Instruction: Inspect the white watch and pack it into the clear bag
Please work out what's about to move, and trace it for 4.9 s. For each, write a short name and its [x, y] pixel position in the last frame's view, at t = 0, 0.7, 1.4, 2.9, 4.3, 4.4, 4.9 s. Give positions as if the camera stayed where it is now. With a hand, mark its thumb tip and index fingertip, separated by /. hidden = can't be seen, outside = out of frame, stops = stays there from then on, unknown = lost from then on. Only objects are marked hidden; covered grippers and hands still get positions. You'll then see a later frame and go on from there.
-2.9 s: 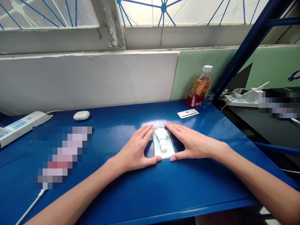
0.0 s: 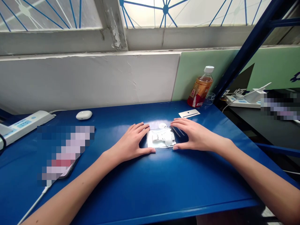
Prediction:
left hand: [156, 152]/[152, 129] [155, 149]/[160, 134] [149, 135]/[153, 136] [158, 148]/[156, 128] [158, 149]/[156, 130] stops
right hand: [174, 150]/[168, 128] [173, 148]/[169, 129] [174, 136]/[170, 133] [172, 149]/[166, 131] [172, 150]/[166, 130] stops

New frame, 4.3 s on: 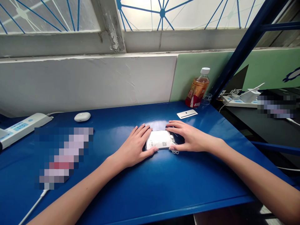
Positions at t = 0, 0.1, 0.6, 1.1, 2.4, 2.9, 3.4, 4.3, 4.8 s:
right hand: [171, 150]/[165, 131] [171, 150]/[165, 130] [172, 152]/[166, 129] [171, 148]/[167, 130] [175, 138]/[163, 133] [176, 137]/[172, 137] [172, 144]/[170, 140] [175, 135]/[173, 132] [172, 144]/[168, 136]

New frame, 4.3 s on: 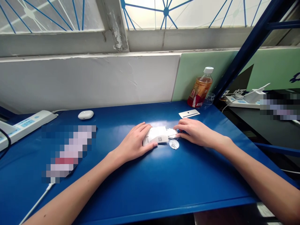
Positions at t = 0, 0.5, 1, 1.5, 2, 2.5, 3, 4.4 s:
white wristwatch: [172, 133] [175, 136] [181, 132] [192, 122] [189, 125] [174, 128] [161, 125] [164, 126]
clear plastic bag with white label: [159, 136] [159, 138] [158, 136] [159, 140] [161, 144] [150, 137] stops
left hand: [157, 144]/[155, 129] [159, 150]/[155, 128] [157, 148]/[153, 130] [156, 150]/[154, 132] [165, 147]/[171, 138] [179, 138]/[184, 144] [165, 129]/[173, 136] [167, 135]/[179, 143]
right hand: [177, 134]/[175, 131] [174, 143]/[170, 134] [180, 136]/[178, 131] [190, 113]/[190, 121] [190, 116]/[180, 120] [173, 113]/[165, 117] [160, 112]/[147, 110] [164, 109]/[148, 114]

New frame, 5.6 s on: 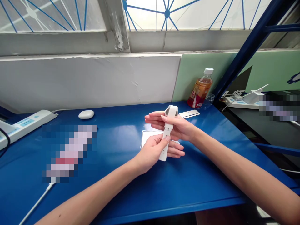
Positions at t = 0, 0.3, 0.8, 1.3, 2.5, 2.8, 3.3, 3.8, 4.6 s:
left hand: [175, 134]/[180, 144] [176, 136]/[179, 143] [175, 134]/[179, 142] [176, 135]/[180, 143] [176, 142]/[180, 140] [177, 144]/[182, 142] [176, 145]/[181, 141] [171, 135]/[177, 138] [175, 136]/[176, 135]
right hand: [162, 117]/[152, 116] [163, 111]/[149, 114] [161, 114]/[152, 112] [160, 120]/[151, 116] [163, 119]/[152, 115] [162, 120]/[152, 116] [163, 116]/[151, 116] [172, 102]/[162, 106] [161, 117]/[153, 118]

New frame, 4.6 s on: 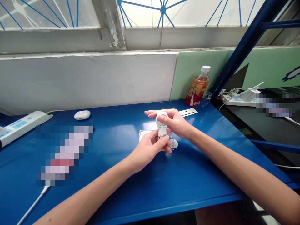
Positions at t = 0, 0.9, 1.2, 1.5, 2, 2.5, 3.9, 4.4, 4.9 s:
white wristwatch: [162, 124] [163, 125] [163, 125] [162, 125] [163, 125] [163, 125] [168, 132] [176, 129] [172, 131]
clear plastic bag with white label: [151, 136] [151, 136] [151, 136] [151, 136] [151, 136] [151, 136] [151, 136] [160, 139] [159, 136]
left hand: [172, 135]/[173, 134] [170, 133]/[172, 137] [171, 133]/[172, 137] [170, 132]/[171, 137] [171, 133]/[173, 140] [168, 133]/[173, 138] [157, 136]/[165, 126] [164, 151]/[163, 130] [163, 143]/[162, 128]
right hand: [158, 116]/[150, 117] [171, 96]/[149, 111] [171, 97]/[150, 113] [170, 100]/[149, 113] [170, 100]/[149, 112] [170, 100]/[149, 113] [169, 133]/[168, 130] [180, 127]/[178, 127] [173, 130]/[173, 130]

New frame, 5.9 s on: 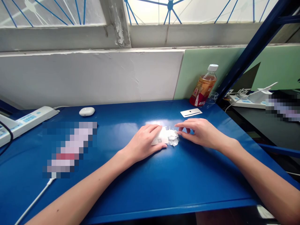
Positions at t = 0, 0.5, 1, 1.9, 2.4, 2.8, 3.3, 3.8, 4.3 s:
right hand: [179, 132]/[175, 129] [177, 141]/[168, 118] [174, 149]/[166, 120] [171, 142]/[165, 137] [172, 143]/[165, 136] [173, 141]/[165, 136] [174, 142]/[163, 135] [168, 148]/[163, 133] [170, 142]/[164, 136]

